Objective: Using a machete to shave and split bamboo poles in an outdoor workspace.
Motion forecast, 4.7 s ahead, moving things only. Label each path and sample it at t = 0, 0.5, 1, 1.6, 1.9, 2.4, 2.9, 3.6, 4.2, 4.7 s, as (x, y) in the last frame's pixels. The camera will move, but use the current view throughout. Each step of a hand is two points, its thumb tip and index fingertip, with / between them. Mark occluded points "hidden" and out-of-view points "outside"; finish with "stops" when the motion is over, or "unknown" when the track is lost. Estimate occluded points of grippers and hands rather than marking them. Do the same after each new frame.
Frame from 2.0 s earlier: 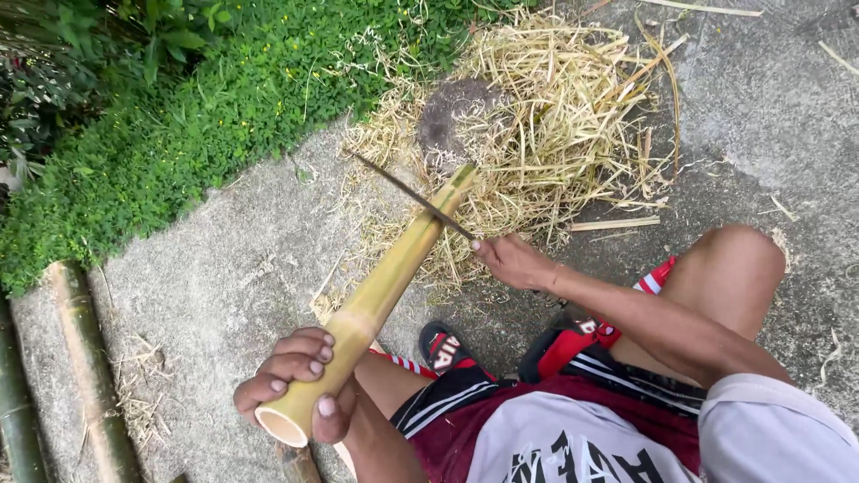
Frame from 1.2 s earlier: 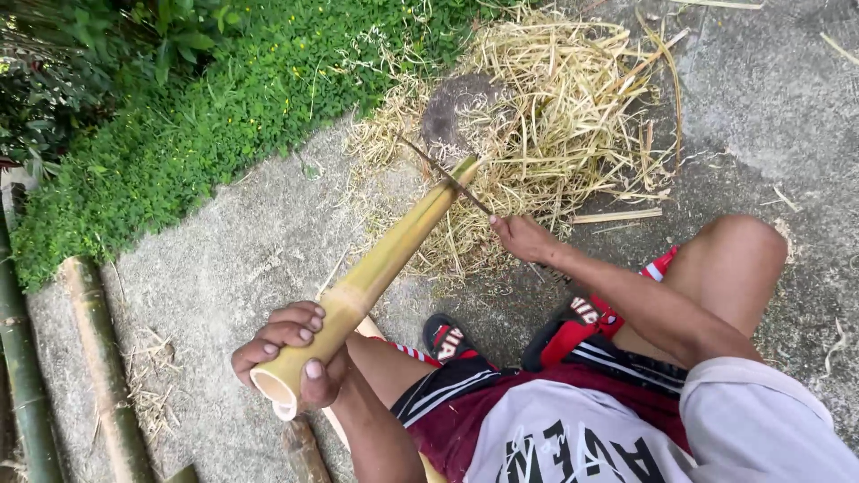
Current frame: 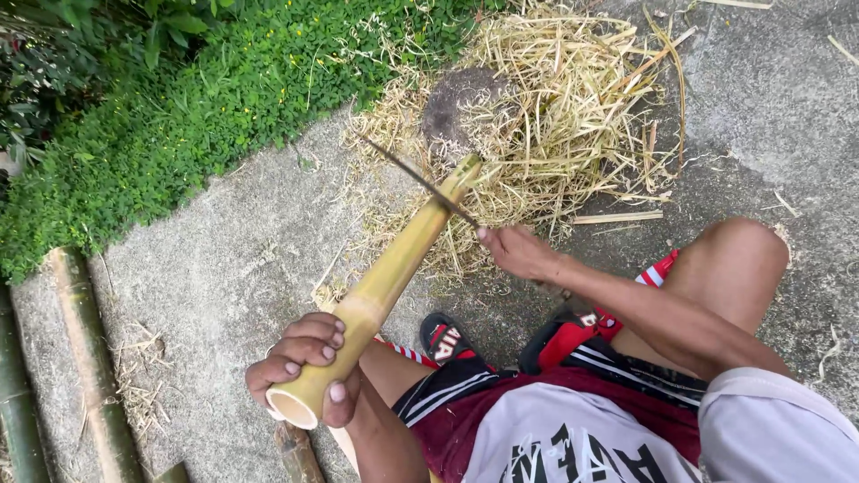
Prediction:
shaved yellow bamboo pole: (377, 291) (373, 294) (371, 289) (373, 292) (372, 291) (370, 288) (389, 323) (467, 333) (460, 331) (454, 341)
machete with wrapped handle: (443, 200) (441, 209) (434, 209) (419, 240) (460, 185) (459, 188) (514, 201) (522, 244) (523, 225) (531, 232)
left hand: (336, 377)/(288, 368) (341, 387)/(293, 375) (335, 383)/(283, 372) (339, 392)/(289, 378) (332, 390)/(279, 378) (319, 392)/(269, 380) (355, 441)/(312, 426) (476, 401)/(448, 361) (460, 268)/(466, 259) (442, 297)/(437, 263)
right hand: (478, 231)/(493, 251) (483, 238)/(501, 262) (475, 248)/(490, 269) (478, 250)/(489, 265) (489, 213)/(500, 240) (497, 215)/(508, 240) (515, 221)/(521, 244) (515, 261)/(521, 270) (522, 252)/(525, 263) (531, 271)/(526, 279)

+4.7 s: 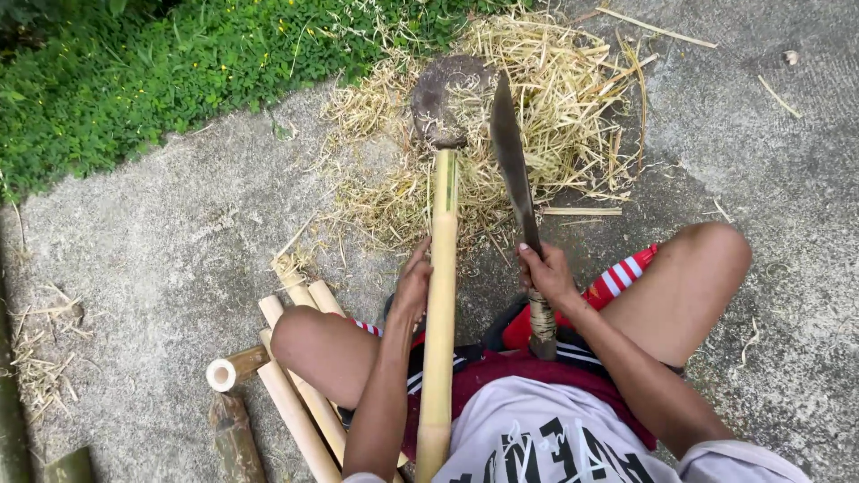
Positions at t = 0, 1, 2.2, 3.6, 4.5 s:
shaved yellow bamboo pole: (440, 315) (348, 226) (356, 196) (361, 198) (364, 197)
machete with wrapped handle: (525, 212) (506, 253) (413, 183) (448, 172) (465, 159)
left hand: (434, 269)/(429, 239) (400, 219)/(369, 194) (378, 183)/(345, 181) (381, 197)/(349, 190) (382, 198)/(350, 189)
right hand: (522, 248)/(516, 256) (508, 292)/(502, 278) (467, 205)/(471, 210) (478, 201)/(478, 195) (489, 192)/(490, 193)

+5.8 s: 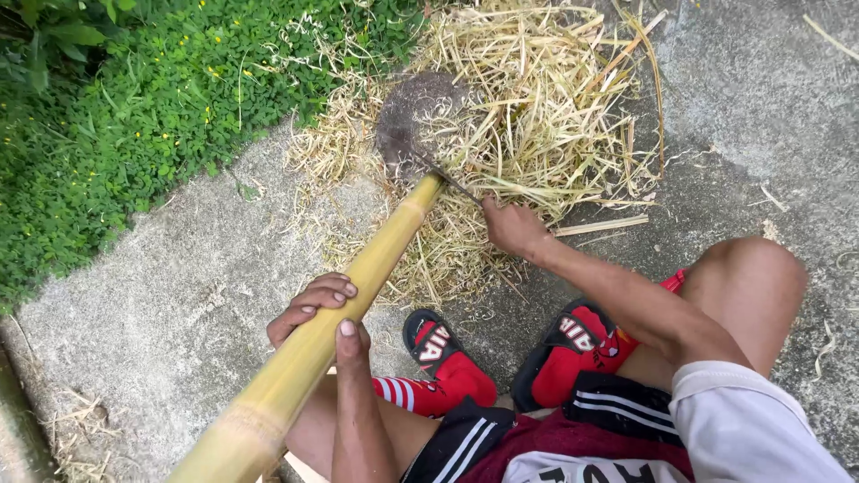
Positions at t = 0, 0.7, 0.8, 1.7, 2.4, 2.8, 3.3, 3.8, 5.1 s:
shaved yellow bamboo pole: (315, 342) (293, 336) (292, 341) (288, 341) (269, 340) (268, 338) (263, 336) (265, 340) (244, 336)
machete with wrapped handle: (454, 184) (440, 193) (453, 188) (457, 189) (417, 201) (419, 179) (434, 179) (423, 201) (451, 175)
left hand: (351, 321)/(308, 312) (325, 305)/(284, 304) (325, 305)/(286, 303) (313, 308)/(275, 308) (306, 297)/(269, 299) (315, 294)/(278, 298) (302, 291)/(265, 296) (303, 297)/(266, 299) (291, 281)/(257, 291)
right hand: (494, 217)/(493, 216) (478, 224)/(478, 225) (485, 215)/(483, 215) (488, 222)/(485, 220) (463, 229)/(463, 228) (466, 224)/(467, 228) (477, 222)/(476, 225) (480, 230)/(478, 232) (485, 214)/(485, 212)

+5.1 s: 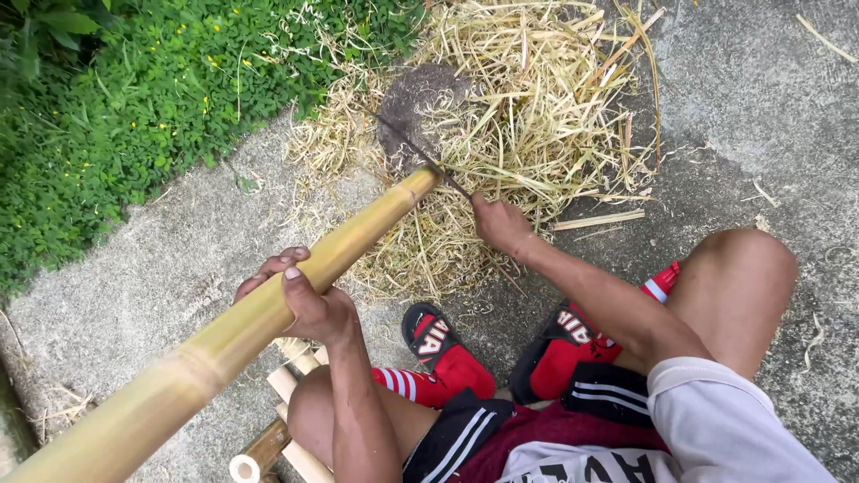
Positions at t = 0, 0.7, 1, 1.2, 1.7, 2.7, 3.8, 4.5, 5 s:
shaved yellow bamboo pole: (242, 326) (233, 334) (228, 329) (230, 328) (226, 323) (221, 335) (430, 339) (469, 360) (439, 358)
machete with wrapped handle: (446, 177) (415, 194) (438, 173) (428, 187) (441, 174) (451, 188) (517, 155) (503, 156) (488, 181)
left hand: (290, 272)/(256, 281) (283, 262)/(246, 278) (285, 261)/(249, 278) (286, 259)/(250, 274) (281, 262)/(245, 279) (281, 249)/(263, 267) (393, 419)/(395, 373) (483, 310)/(461, 252) (382, 261)/(371, 198)
right hand: (479, 215)/(479, 213) (468, 223)/(466, 219) (476, 213)/(474, 213) (475, 221)/(473, 219) (468, 212)/(471, 219) (480, 216)/(477, 221) (501, 221)/(494, 186) (491, 239)/(487, 201) (521, 254)/(511, 240)

